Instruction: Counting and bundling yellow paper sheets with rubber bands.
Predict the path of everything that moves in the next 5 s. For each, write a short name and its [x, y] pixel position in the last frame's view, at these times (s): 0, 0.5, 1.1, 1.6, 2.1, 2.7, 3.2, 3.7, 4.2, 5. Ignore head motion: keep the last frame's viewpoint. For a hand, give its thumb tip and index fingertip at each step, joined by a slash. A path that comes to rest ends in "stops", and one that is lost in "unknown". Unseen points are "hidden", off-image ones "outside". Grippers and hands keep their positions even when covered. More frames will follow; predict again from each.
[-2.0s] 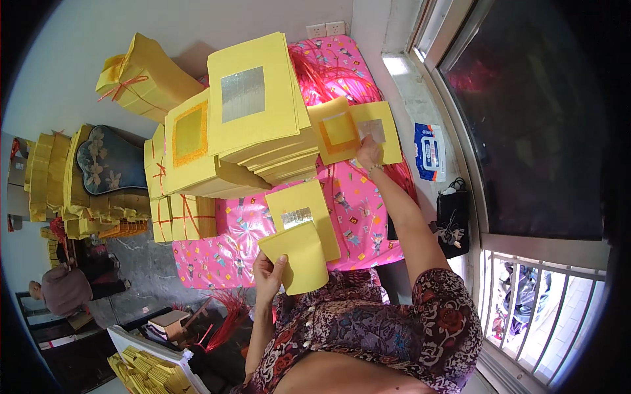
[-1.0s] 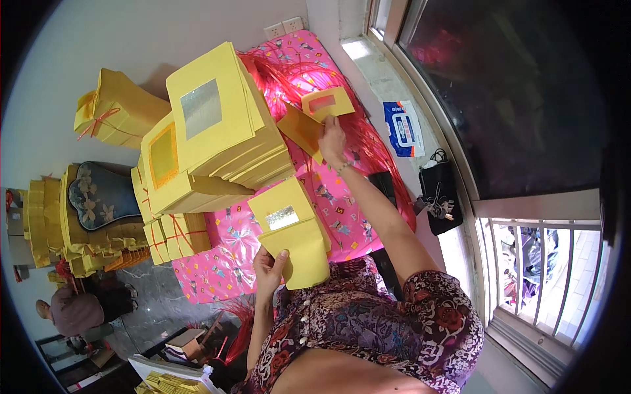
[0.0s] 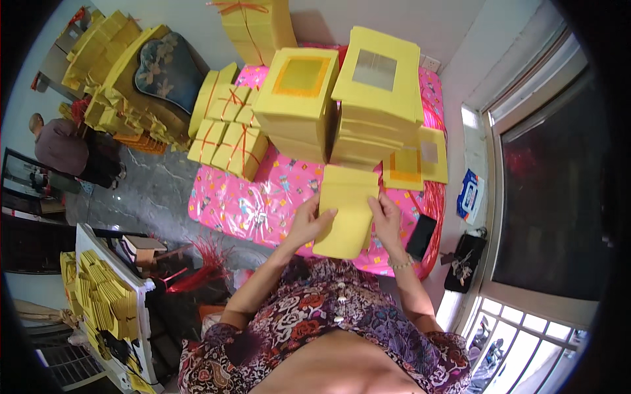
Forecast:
small bunch of yellow foil paper: [345, 221] [339, 217] [331, 215] [329, 216] [400, 210] [399, 216] [394, 216] [387, 205] [370, 233] [391, 219]
left hand: [334, 210]/[338, 195] [329, 205]/[332, 191] [322, 205]/[324, 194] [319, 204]/[321, 194] [336, 198]/[336, 190] [336, 231]/[339, 223] [389, 215]/[389, 204] [378, 197]/[380, 195] [365, 223]/[364, 218] [334, 249]/[335, 234]
right hand: [368, 198]/[371, 209] [358, 218]/[350, 222] [343, 235]/[335, 237] [342, 243]/[335, 247] [415, 218]/[413, 216] [411, 226]/[411, 228] [416, 214]/[417, 208] [381, 228]/[377, 228] [401, 225]/[398, 219] [407, 225]/[415, 226]

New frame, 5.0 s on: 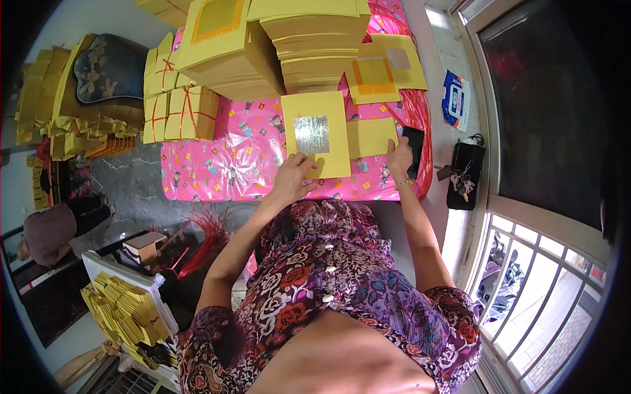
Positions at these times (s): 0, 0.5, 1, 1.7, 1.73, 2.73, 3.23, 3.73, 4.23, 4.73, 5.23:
small bunch of yellow foil paper: [314, 135] [303, 137] [300, 137] [301, 134] [301, 133] [322, 108] [314, 105] [311, 120] [313, 131] [312, 130] [321, 141]
left hand: [316, 184]/[313, 167] [312, 177]/[311, 166] [313, 161]/[311, 162] [316, 161]/[312, 161] [317, 160]/[315, 159] [310, 121]/[300, 102] [313, 125]/[309, 108] [312, 126]/[311, 116] [314, 138]/[310, 124] [316, 149]/[312, 137] [321, 152]/[317, 137]
right hand: [393, 141]/[401, 140] [335, 178]/[339, 164] [329, 159]/[333, 158] [331, 156]/[334, 157] [331, 155]/[335, 155] [321, 120]/[325, 114] [318, 133]/[328, 115] [335, 123]/[335, 116] [338, 137]/[339, 129] [344, 143]/[345, 128] [360, 129]/[359, 136]

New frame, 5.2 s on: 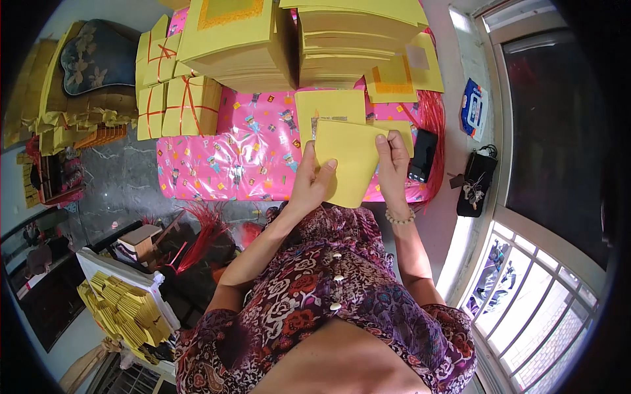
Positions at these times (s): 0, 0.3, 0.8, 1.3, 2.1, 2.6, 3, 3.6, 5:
small bunch of yellow foil paper: [347, 161] [337, 156] [334, 152] [332, 146] [395, 131] [381, 139] [382, 139] [393, 137] [393, 137]
small bunch of yellow foil paper: [330, 108] [330, 108] [330, 108] [330, 108] [330, 108] [330, 108] [330, 108] [323, 133] [321, 111]
left hand: [335, 159]/[331, 141] [325, 151]/[321, 131] [321, 143]/[317, 123] [314, 141]/[311, 124] [315, 136]/[309, 121] [321, 179]/[320, 166] [319, 186]/[321, 165] [318, 160]/[318, 161] [338, 153]/[338, 121]
right hand: [379, 137]/[377, 143] [352, 154]/[347, 158] [348, 160]/[346, 173] [345, 175]/[342, 181] [409, 146]/[406, 145] [395, 147]/[398, 147] [393, 144]/[402, 137] [340, 162]/[343, 158] [338, 98]/[341, 95]

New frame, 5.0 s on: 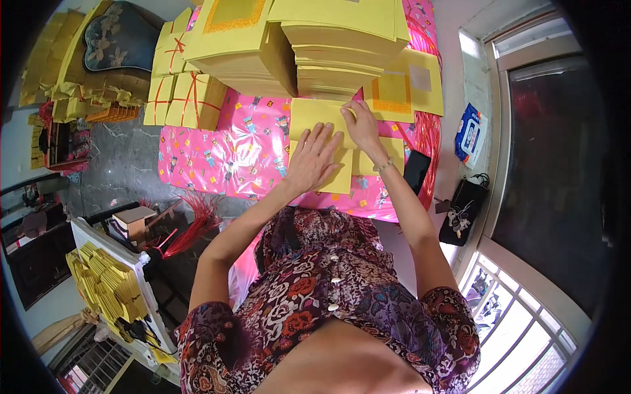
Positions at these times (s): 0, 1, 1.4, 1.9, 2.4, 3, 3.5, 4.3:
small bunch of yellow foil paper: [323, 123] [324, 123] [323, 124] [329, 124] [329, 126] [330, 123] [333, 122] [376, 135]
left hand: [336, 164]/[340, 133] [344, 164]/[343, 132] [348, 165]/[341, 131] [349, 170]/[340, 131] [328, 173]/[321, 134] [320, 149]/[325, 127] [314, 141]/[325, 121] [345, 150]/[342, 135]
right hand: [343, 110]/[346, 107] [332, 109]/[330, 102] [331, 110]/[330, 102] [345, 145]/[351, 142] [342, 149]/[348, 143] [340, 150]/[340, 139] [341, 143]/[342, 147] [392, 152]/[388, 151]

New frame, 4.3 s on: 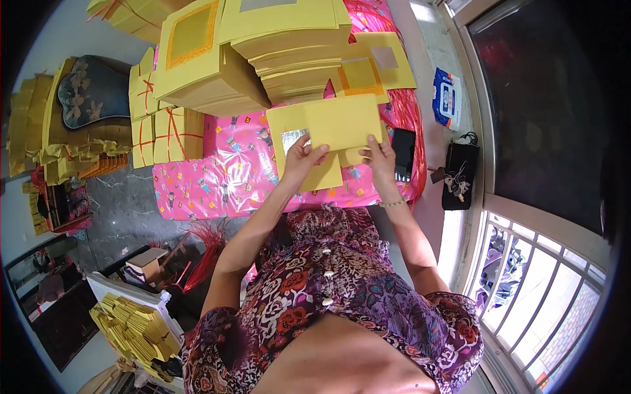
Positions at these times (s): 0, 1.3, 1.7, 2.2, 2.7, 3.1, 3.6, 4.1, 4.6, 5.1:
small bunch of yellow foil paper: [343, 123] [368, 138] stops
small bunch of yellow foil paper: [297, 141] [305, 145] [305, 142] [304, 142] [304, 136] [303, 124] stops
left hand: [324, 146]/[319, 133] [308, 188]/[306, 174] [309, 172]/[306, 172] [309, 169]/[295, 176] [311, 163]/[310, 144] [326, 163]/[321, 131] [328, 159]/[322, 128] unknown
right hand: [371, 136]/[367, 137] [331, 181]/[333, 166] [326, 173]/[330, 170] [325, 170]/[328, 169] [324, 142]/[329, 140] [314, 108]/[319, 105] [302, 109]/[299, 103] [303, 110]/[297, 103] [304, 110]/[298, 103] [325, 143]/[329, 138]

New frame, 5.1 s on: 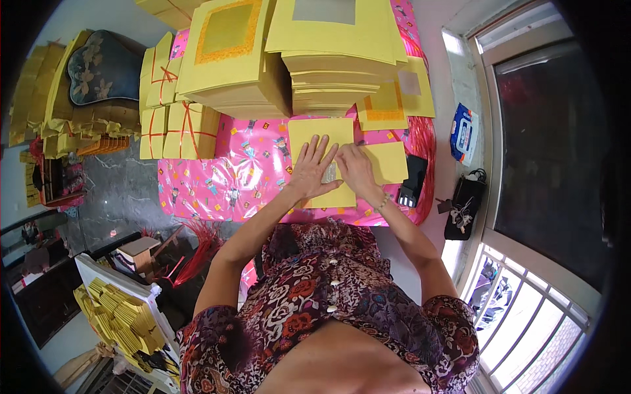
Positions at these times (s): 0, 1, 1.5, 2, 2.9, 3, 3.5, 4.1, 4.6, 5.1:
small bunch of yellow foil paper: [321, 138] [322, 139] [333, 134] [382, 158] [378, 163] stops
small bunch of yellow foil paper: [332, 190] [332, 190] [332, 190] [332, 190] [332, 190] [320, 174] [315, 174] [314, 172] [314, 172] [311, 160]
left hand: [340, 183]/[335, 144] [323, 173]/[321, 139] [315, 149]/[327, 126] [319, 184]/[327, 159] [309, 204]/[313, 183] [308, 204]/[313, 184] [307, 192]/[306, 189] [310, 186]/[308, 186] [310, 185]/[308, 186] [325, 188]/[331, 166]
right hand: [338, 159]/[342, 155] [333, 162]/[332, 150] [351, 141]/[363, 131] [397, 165]/[400, 156] [361, 184]/[364, 174] [336, 204]/[336, 191] [333, 193]/[336, 190] [333, 187]/[334, 186] [333, 186]/[336, 186] [332, 140]/[336, 139]

